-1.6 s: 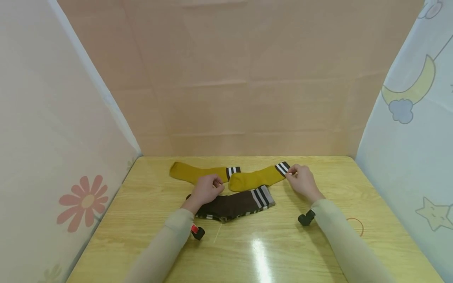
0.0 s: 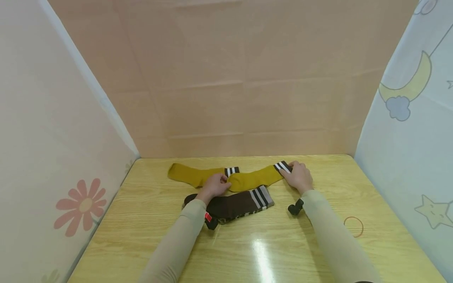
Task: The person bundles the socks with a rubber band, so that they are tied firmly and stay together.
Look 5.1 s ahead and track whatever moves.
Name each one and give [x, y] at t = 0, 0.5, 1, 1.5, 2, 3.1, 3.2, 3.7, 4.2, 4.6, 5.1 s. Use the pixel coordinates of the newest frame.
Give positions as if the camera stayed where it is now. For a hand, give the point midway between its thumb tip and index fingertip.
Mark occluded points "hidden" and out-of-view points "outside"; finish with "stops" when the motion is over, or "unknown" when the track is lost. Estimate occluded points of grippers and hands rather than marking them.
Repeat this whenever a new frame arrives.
mustard yellow sock with striped cuff: [260, 178] [259, 178] [259, 179] [259, 178] [258, 178] [250, 175] [248, 175] [242, 178] [236, 182] [233, 186] [230, 191]
left hand: [232, 184] [232, 184] [230, 185] [230, 185] [229, 185] [217, 176] [215, 175] [206, 174] [198, 180] [194, 185] [190, 187]
right hand: [290, 168] [289, 169] [290, 172] [291, 171] [294, 168] [291, 164] [290, 164] [284, 167] [280, 171] [278, 174] [275, 178]

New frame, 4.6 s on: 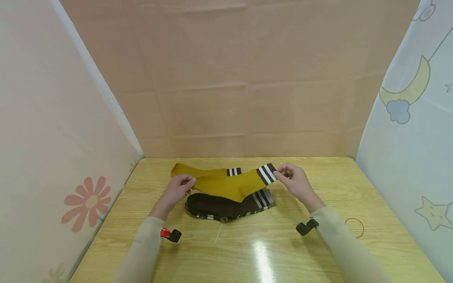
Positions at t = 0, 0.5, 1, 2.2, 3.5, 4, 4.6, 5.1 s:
mustard yellow sock with striped cuff: [236, 186] [233, 190] [231, 195] [231, 200] stops
left hand: [197, 184] [193, 186] [191, 192] [191, 196] [194, 197] [194, 197] [190, 192] [182, 185]
right hand: [280, 174] [277, 178] [274, 184] [273, 196] [273, 199] [273, 198] [272, 193] [264, 185]

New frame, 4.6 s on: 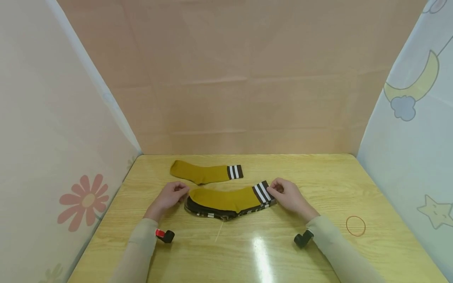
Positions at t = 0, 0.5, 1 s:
left hand: [190, 191] [181, 183] [175, 176]
right hand: [273, 191] [266, 183] [253, 176]

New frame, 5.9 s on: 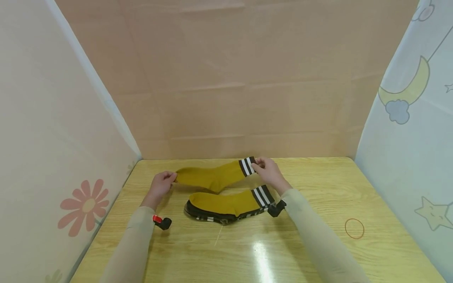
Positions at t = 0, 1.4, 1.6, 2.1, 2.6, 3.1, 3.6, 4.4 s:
mustard yellow sock with striped cuff: [215, 177] [223, 187] [223, 188] [226, 191] [228, 196] [230, 200] stops
left hand: [177, 177] [182, 183] [182, 185] [183, 186] [186, 191] [187, 195] [189, 198] [190, 202]
right hand: [256, 166] [266, 173] [268, 175] [272, 177] [275, 182] [276, 188] [275, 192] [275, 196]

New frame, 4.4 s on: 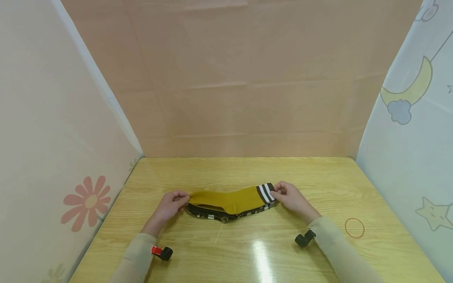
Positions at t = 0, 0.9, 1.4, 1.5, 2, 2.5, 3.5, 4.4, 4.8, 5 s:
stack of dark brown socks: [226, 218] [226, 218] [226, 218] [226, 218] [230, 217] [233, 216] stops
red rubber band: [355, 228] [355, 228] [355, 228] [355, 228] [355, 228] [354, 229] [354, 229] [342, 218] [324, 211] [314, 210]
left hand: [191, 200] [193, 195] [223, 189] [230, 190] [255, 195] [260, 199] [265, 201] [263, 197] stops
right hand: [276, 194] [278, 197] [290, 202] [294, 203] [316, 208] [340, 214] [359, 227] [349, 216] [328, 206] [319, 204]

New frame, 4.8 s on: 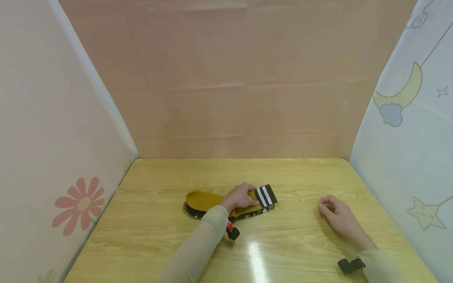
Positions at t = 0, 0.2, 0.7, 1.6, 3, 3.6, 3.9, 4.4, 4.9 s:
red rubber band: [321, 211] [311, 210] [295, 199] [284, 196] [279, 192] [263, 187] [256, 186] [250, 193] [249, 194]
right hand: [324, 207] [315, 205] [300, 197] [289, 193] [280, 189] [260, 186] [256, 186] [251, 193] [250, 197]

